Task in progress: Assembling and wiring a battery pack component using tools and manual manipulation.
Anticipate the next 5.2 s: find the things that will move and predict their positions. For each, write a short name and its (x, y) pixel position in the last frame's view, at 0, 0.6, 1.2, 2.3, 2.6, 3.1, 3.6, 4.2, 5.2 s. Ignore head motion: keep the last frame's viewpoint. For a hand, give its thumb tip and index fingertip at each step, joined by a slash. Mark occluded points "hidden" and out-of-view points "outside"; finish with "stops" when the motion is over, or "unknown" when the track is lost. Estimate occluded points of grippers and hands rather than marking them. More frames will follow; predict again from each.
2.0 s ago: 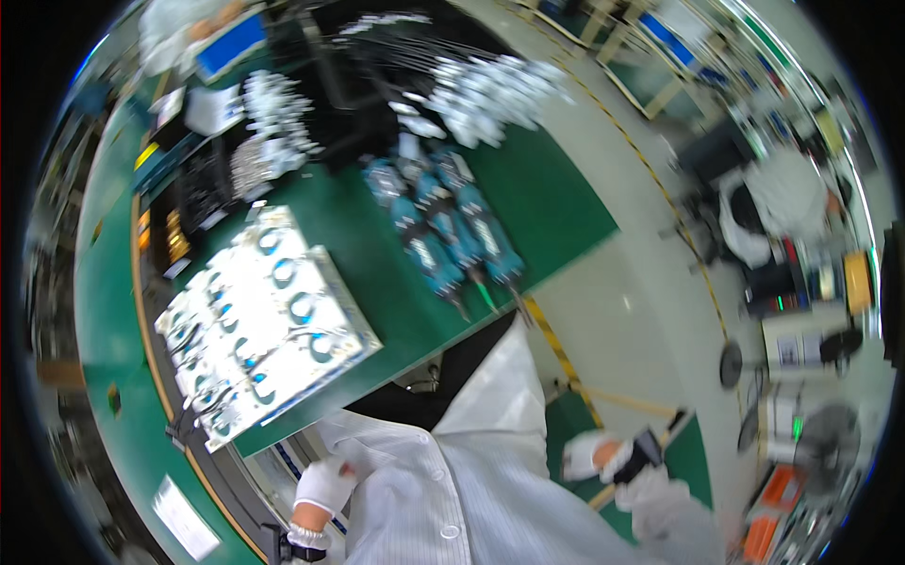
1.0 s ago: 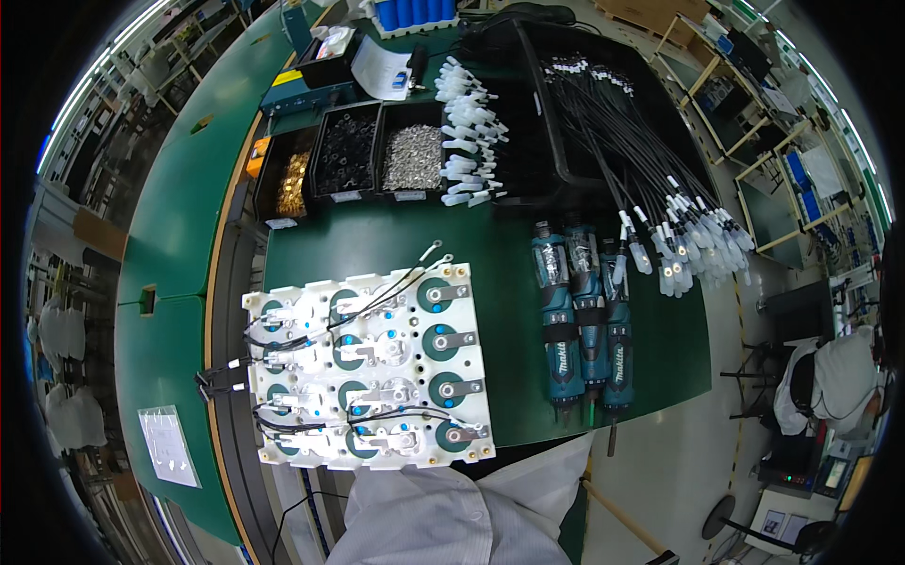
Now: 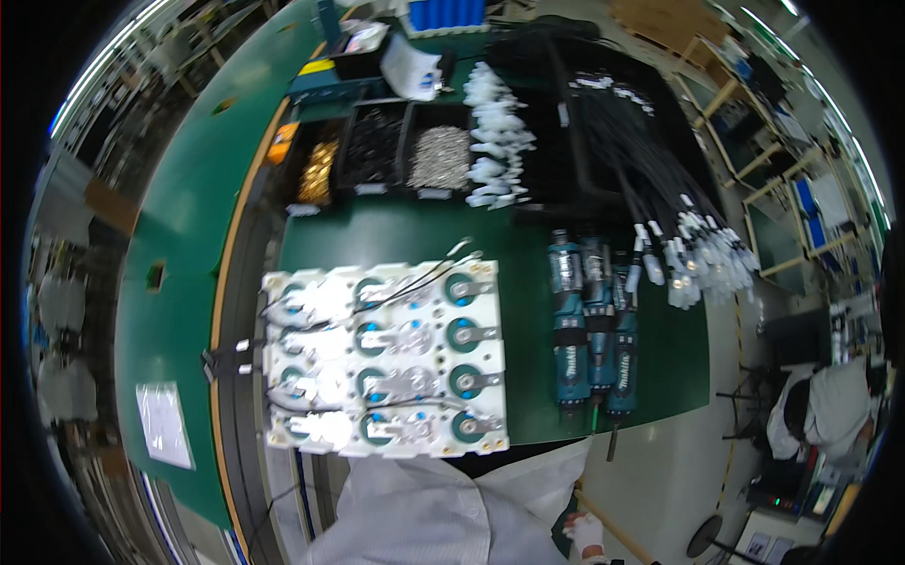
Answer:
teal electric screwdriver: (568, 328) (568, 328) (568, 328) (568, 328) (568, 328) (568, 328) (568, 328) (567, 311) (569, 353)
left hand: (340, 503)/(342, 498) (150, 532)/(188, 554) (353, 494)/(358, 490) (331, 369)/(300, 319) (333, 362)/(313, 310) (326, 438)/(321, 420) (460, 432)/(460, 420) (452, 439)/(451, 421) (425, 498)/(435, 486)
right hand: (572, 518)/(565, 517) (645, 463)/(634, 454) (637, 466)/(624, 463) (492, 444)/(519, 443) (514, 428)/(510, 424) (567, 382)/(556, 342) (558, 394)/(578, 369) (539, 369)/(582, 334) (572, 431)/(583, 421)

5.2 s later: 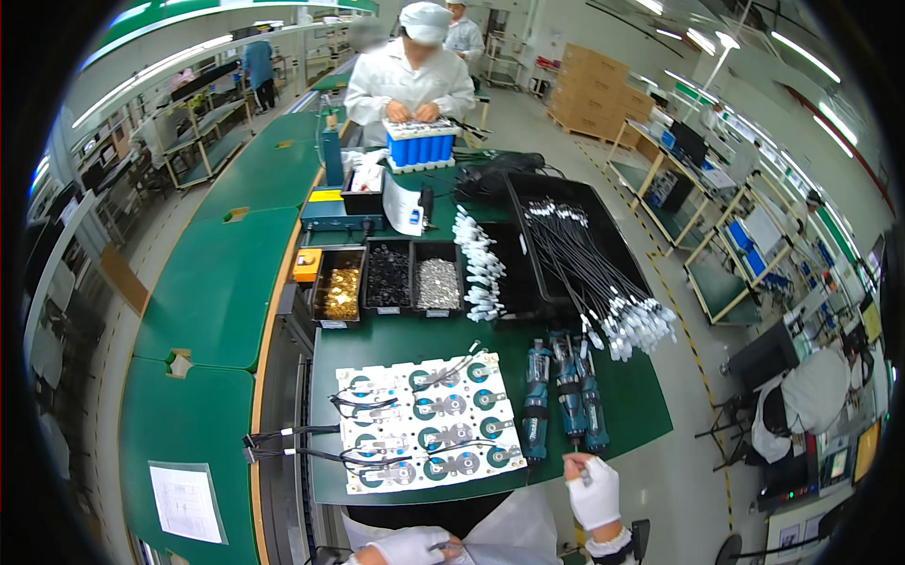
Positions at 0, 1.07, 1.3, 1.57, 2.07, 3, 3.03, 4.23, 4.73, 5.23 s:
white-topped battery pack: (427, 425) (411, 439) (438, 433) stops
black cable with clear terminal sleeve: hidden hidden hidden hidden hidden (399, 432) (388, 431) (379, 424) (357, 494) (371, 484)
left hand: (455, 550)/(459, 543) (334, 467)/(314, 434) (387, 391)/(374, 372) (479, 332)/(459, 324) (468, 314)/(467, 315) (276, 477)/(283, 472) (265, 482)/(271, 479) (407, 297)/(409, 295) (450, 511)/(461, 499) (477, 494)/(473, 475)
right hand: (561, 464)/(567, 458) (482, 494)/(487, 476) (639, 397)/(621, 375) (516, 428)/(532, 440) (497, 469)/(503, 460) (507, 489)/(496, 484) (510, 489)/(496, 484) (501, 492)/(494, 484) (504, 493)/(494, 488) (520, 471)/(505, 469)

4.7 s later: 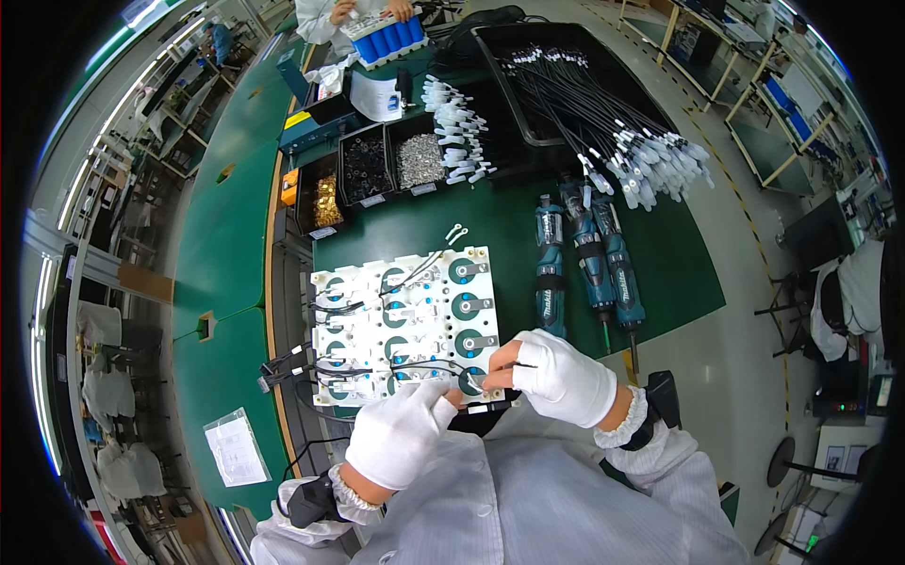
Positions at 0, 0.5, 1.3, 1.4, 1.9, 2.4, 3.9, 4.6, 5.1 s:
black cable with clear terminal sleeve: (339, 404) (349, 390) (431, 347) (434, 344) (437, 340) (434, 342) (354, 313) (333, 401) (350, 387)
left hand: (447, 413)/(453, 398) (470, 391)/(460, 369) (456, 353)/(452, 338) (466, 351)/(462, 333) (460, 339)/(455, 335) (468, 341)/(457, 335) (366, 301)/(349, 291) (436, 377)/(443, 364) (437, 373)/(439, 367)
right hand: (508, 389)/(492, 383) (525, 360)/(503, 359) (521, 360)/(500, 358) (523, 362)/(501, 361) (508, 365)/(495, 352) (514, 341)/(511, 329) (501, 408)/(489, 403) (493, 341)/(491, 332) (501, 365)/(488, 351)

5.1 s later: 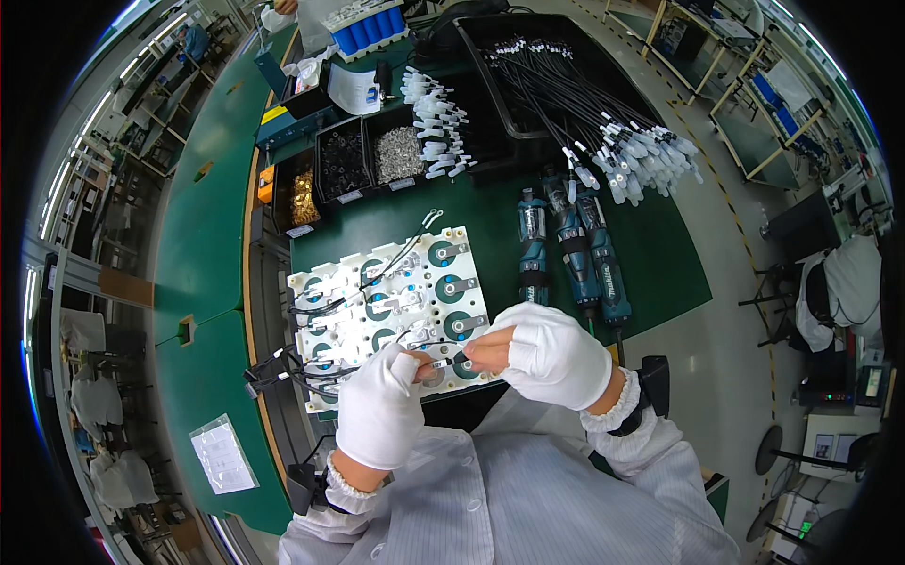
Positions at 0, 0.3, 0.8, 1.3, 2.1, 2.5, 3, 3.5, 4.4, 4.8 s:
black cable with clear terminal sleeve: (332, 393) (341, 380) (340, 380) (413, 390) (334, 395) (334, 394) (323, 395) (374, 404) stops
left hand: (422, 375)/(423, 369) (432, 382)/(437, 375) (440, 378)/(438, 373) (400, 397)/(381, 400) (463, 389)/(452, 378) (464, 370)/(452, 360) (458, 372)/(459, 353) (581, 308)/(555, 296) (486, 243)/(486, 259) (563, 360)/(561, 345)
right hand: (487, 366)/(474, 353) (512, 362)/(489, 360) (509, 362)/(508, 357) (519, 362)/(502, 358) (514, 364)/(504, 357) (501, 350)/(498, 344) (511, 362)/(497, 352) (509, 119)/(490, 148) (462, 205)/(469, 214) (577, 134)/(557, 171)

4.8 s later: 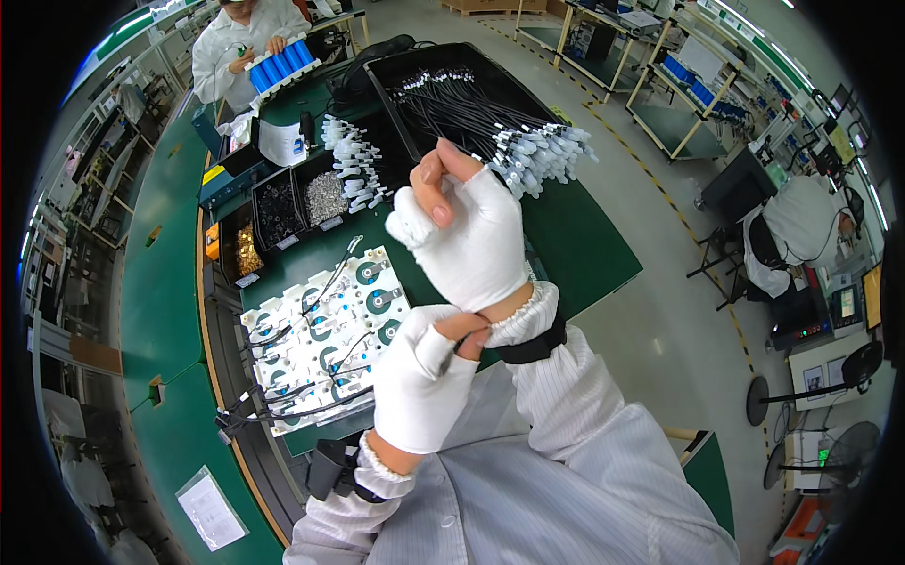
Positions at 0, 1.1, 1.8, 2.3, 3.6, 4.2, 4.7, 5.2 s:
left hand: (485, 340)/(478, 325) (522, 295)/(502, 267) (525, 348)/(508, 312) (519, 380)/(514, 338) (121, 284)/(138, 268) (126, 269)/(142, 279) (135, 276)/(148, 284) (165, 266)/(174, 273)
right hand: (450, 142)/(433, 174) (471, 101)/(450, 138) (428, 59)/(420, 113) (380, 86)/(365, 141) (256, 462)/(250, 409) (255, 435)/(245, 410) (264, 430)/(259, 392) (271, 416)/(267, 395)

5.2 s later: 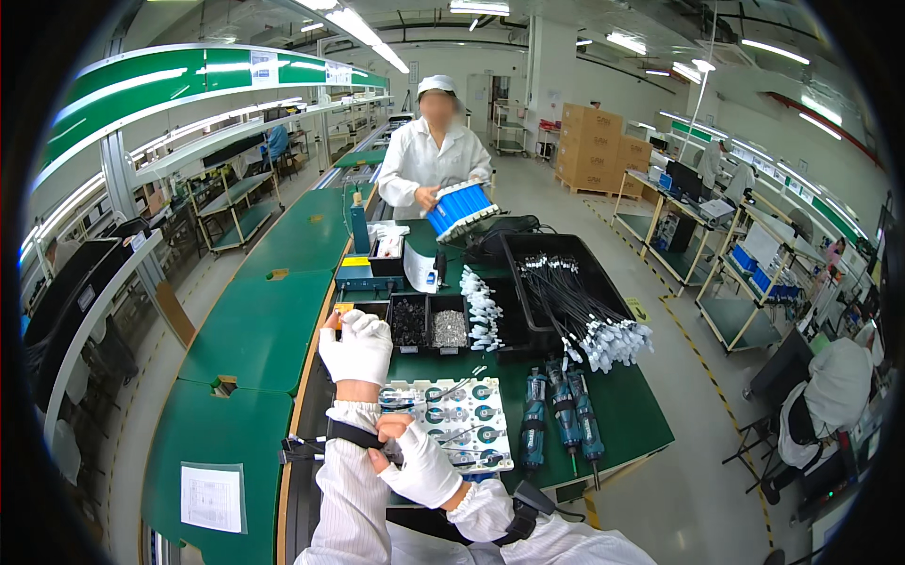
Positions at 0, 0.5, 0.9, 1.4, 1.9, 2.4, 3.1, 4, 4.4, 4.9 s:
left hand: (334, 311)/(342, 321) (304, 295)/(312, 304) (324, 276)/(349, 296) (404, 301)/(402, 318) (390, 314)/(404, 337) (319, 290)/(322, 291) (278, 259)/(285, 261) (310, 258)/(316, 266) (337, 274)/(348, 295) (475, 411)/(452, 410)
right hand: (373, 454)/(383, 437) (369, 438)/(372, 428) (351, 411)/(360, 390) (378, 376)/(386, 372) (360, 410)/(366, 401) (347, 436)/(364, 409) (345, 439)/(365, 426) (349, 442)/(367, 436) (340, 480)/(356, 467) (344, 458)/(347, 420)

